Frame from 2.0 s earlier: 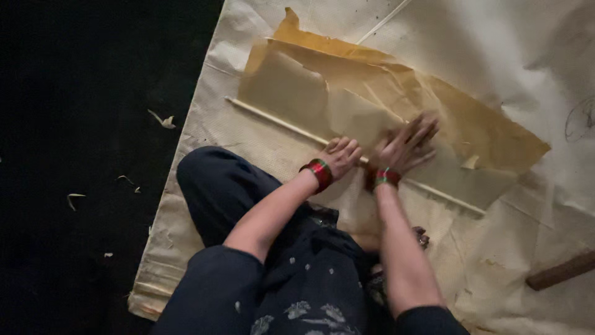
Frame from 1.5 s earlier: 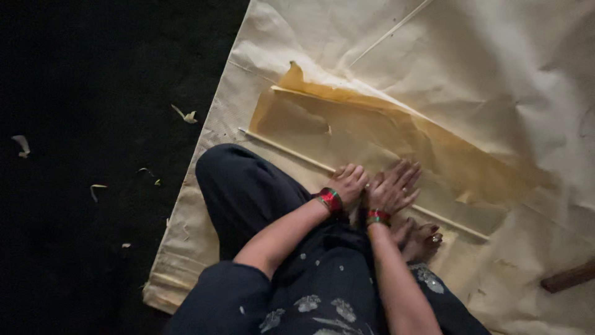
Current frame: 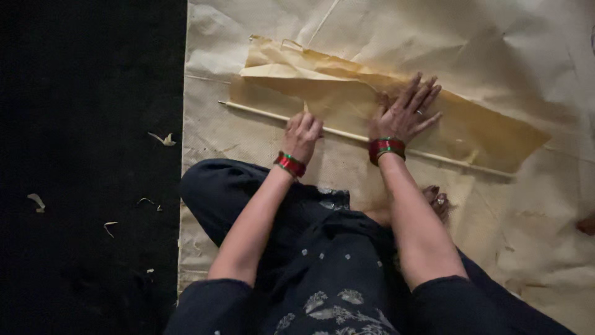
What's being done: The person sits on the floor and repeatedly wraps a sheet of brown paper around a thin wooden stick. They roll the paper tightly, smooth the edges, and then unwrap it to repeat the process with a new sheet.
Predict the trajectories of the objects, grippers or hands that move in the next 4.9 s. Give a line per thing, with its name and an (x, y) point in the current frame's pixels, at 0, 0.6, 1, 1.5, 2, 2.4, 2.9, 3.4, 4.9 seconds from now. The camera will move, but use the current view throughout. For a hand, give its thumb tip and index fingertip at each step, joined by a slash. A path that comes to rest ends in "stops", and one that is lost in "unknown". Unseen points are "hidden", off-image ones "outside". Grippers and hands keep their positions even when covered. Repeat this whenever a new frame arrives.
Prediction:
brown paper sheet: (372, 107) (368, 109) (370, 100) (366, 131) (367, 122) (370, 90) (367, 76) (325, 112) (340, 145)
thin stick: (363, 139) (353, 136) (364, 117) (370, 144) (367, 122) (370, 90) (367, 78) (317, 112) (337, 145)
left hand: (322, 135)/(321, 125) (339, 133)/(337, 124) (350, 110)/(353, 100) (354, 131)/(350, 108) (355, 90)/(337, 59) (366, 36)/(347, 3) (342, 72)/(343, 63) (290, 112)/(286, 107) (320, 143)/(317, 137)
right hand: (382, 92)/(422, 73) (381, 114)/(416, 93) (400, 73)/(441, 53) (383, 113)/(418, 95) (368, 89)/(405, 68) (371, 52)/(413, 21) (394, 27)/outside (396, 92)/(435, 73) (375, 135)/(410, 121)

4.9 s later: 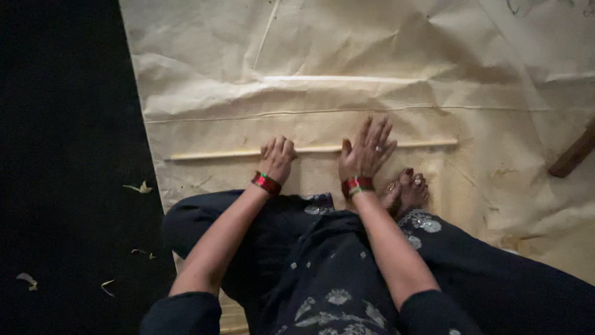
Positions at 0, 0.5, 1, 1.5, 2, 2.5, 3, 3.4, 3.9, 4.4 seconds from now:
brown paper sheet: (314, 149) (314, 116) (320, 130) (301, 128) (292, 110) (327, 154) (321, 115) (324, 88) (324, 115) (325, 133)
thin stick: (311, 150) (309, 117) (318, 131) (295, 129) (287, 111) (319, 156) (318, 115) (320, 89) (322, 115) (321, 133)
left hand: (296, 152)/(291, 147) (303, 121)/(296, 114) (314, 133)/(303, 126) (296, 122)/(288, 113) (286, 115)/(274, 105) (327, 157)/(319, 140) (296, 90)/(273, 60) (302, 80)/(281, 56) (300, 115)/(290, 107) (298, 128)/(291, 125)
right hand: (344, 132)/(372, 111) (349, 67)/(379, 37) (342, 93)/(369, 70) (370, 95)/(397, 72) (402, 34)/(437, 9) (342, 132)/(366, 110) (317, 78)/(341, 51) (310, 50)/(334, 20) (340, 54)/(371, 31) (367, 127)/(368, 124)

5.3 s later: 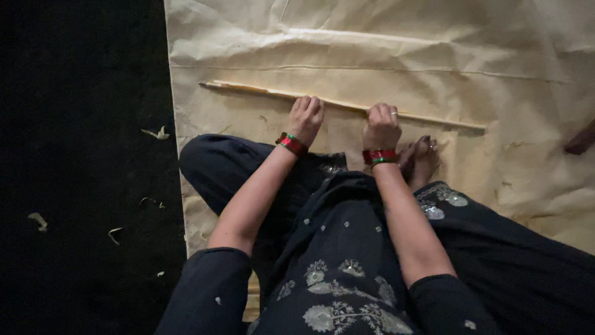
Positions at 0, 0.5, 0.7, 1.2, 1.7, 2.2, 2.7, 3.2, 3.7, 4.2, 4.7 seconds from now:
brown paper sheet: (344, 105) (340, 103) (341, 105) (338, 102) (336, 97) (333, 101) (307, 110) (298, 113) (321, 110) (334, 94) (320, 94)
thin stick: (341, 105) (334, 107) (333, 107) (330, 109) (338, 107) (333, 111) (300, 117) (293, 119) (317, 118) (338, 106) (336, 107)
left hand: (321, 111)/(322, 100) (322, 108)/(320, 107) (321, 110)/(322, 104) (295, 99)/(300, 81) (292, 88)/(297, 73) (298, 103)/(279, 77) (262, 110)/(257, 85) (260, 114)/(254, 89) (277, 111)/(256, 93) (269, 95)/(256, 71) (256, 86)/(259, 84)
right hand: (371, 112)/(369, 111) (380, 121)/(378, 109) (380, 118)/(379, 112) (401, 110)/(404, 114) (404, 99)/(403, 103) (422, 90)/(425, 79) (514, 279)/(534, 268) (465, 246)/(490, 242) (563, 244)/(564, 219) (347, 53)/(318, 41) (266, 68)/(239, 70)

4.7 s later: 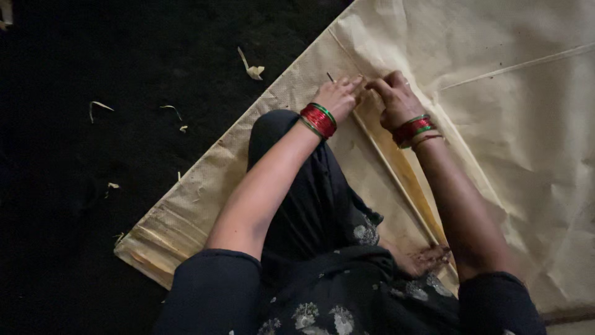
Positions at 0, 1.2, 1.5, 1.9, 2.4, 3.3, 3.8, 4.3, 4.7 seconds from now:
brown paper sheet: (400, 163) (401, 164) (404, 167) (401, 168) (401, 166) (397, 168) (398, 165) (370, 160) (364, 156)
thin stick: (395, 179) (395, 177) (397, 179) (394, 177) (392, 175) (388, 173) (387, 168) (362, 159) (355, 154)
left hand: (352, 100)/(352, 99) (357, 102)/(356, 104) (360, 101)/(358, 99) (356, 110)/(354, 106) (355, 108)/(358, 100) (355, 104)/(358, 95) (353, 103)/(358, 93) (327, 107)/(335, 96) (325, 101)/(331, 86)
right hand: (386, 105)/(364, 83) (397, 113)/(372, 97) (396, 112)/(369, 101) (412, 138)/(384, 126) (415, 145)/(386, 130) (441, 196)/(411, 177) (450, 234)/(433, 215) outside outside

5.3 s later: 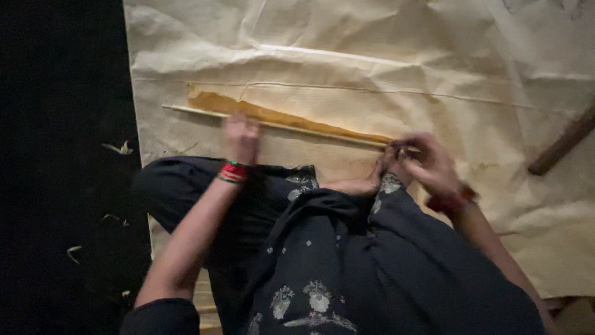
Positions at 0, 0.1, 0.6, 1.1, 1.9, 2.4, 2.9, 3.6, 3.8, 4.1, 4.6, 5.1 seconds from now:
brown paper sheet: (302, 124) (308, 122) (302, 121) (301, 124) (300, 124) (301, 127) (301, 127) (299, 127) (299, 125) (298, 126) (298, 127) (317, 128)
thin stick: (297, 129) (303, 131) (296, 130) (296, 130) (296, 132) (296, 133) (295, 133) (294, 133) (293, 132) (293, 132) (292, 132) (315, 128)
left hand: (259, 120)/(259, 109) (289, 133)/(293, 116) (301, 134)/(309, 115) (308, 137)/(332, 121) (300, 136)/(329, 122) (296, 137)/(324, 125) (293, 137)/(321, 127) (293, 137)/(322, 127) (295, 135)/(324, 125) (295, 137)/(324, 126) (296, 136)/(326, 124) (311, 131)/(321, 105)
right hand: (409, 165)/(407, 144) (376, 150)/(363, 133) (357, 134)/(341, 127) (361, 127)/(341, 125) (425, 140)/(401, 140) (438, 150)/(411, 147) (464, 155)/(432, 155) (489, 172)/(455, 164) (468, 154)/(439, 151) (448, 156)/(425, 148) (421, 154)/(424, 139) (408, 122)/(444, 107)

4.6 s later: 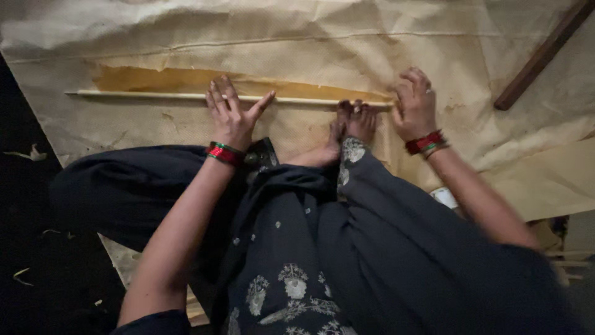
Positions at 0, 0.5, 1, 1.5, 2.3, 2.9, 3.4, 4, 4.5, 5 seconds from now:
brown paper sheet: (246, 91) (268, 90) (278, 53) (269, 3) (268, 110) (285, 43) (275, 121) (267, 62) (276, 117) (277, 59)
thin stick: (240, 98) (266, 90) (276, 54) (265, 3) (263, 110) (281, 44) (272, 120) (264, 62) (273, 117) (274, 59)
left hand: (246, 103)/(276, 83) (262, 94)/(266, 61) (242, 5)/outside outside (214, 108)/(195, 84) outside (216, 105)/(186, 75) (191, 27)/(171, 11) (187, 95)/(144, 68) (201, 9)/outside
right hand: (384, 102)/(385, 84) (367, 68)/(403, 44) (340, 34)/outside outside (356, 113)/(388, 85) (367, 20)/outside (355, 124)/(382, 97) (372, 66)/(406, 29) (360, 116)/(393, 93) (371, 55)/(411, 13)

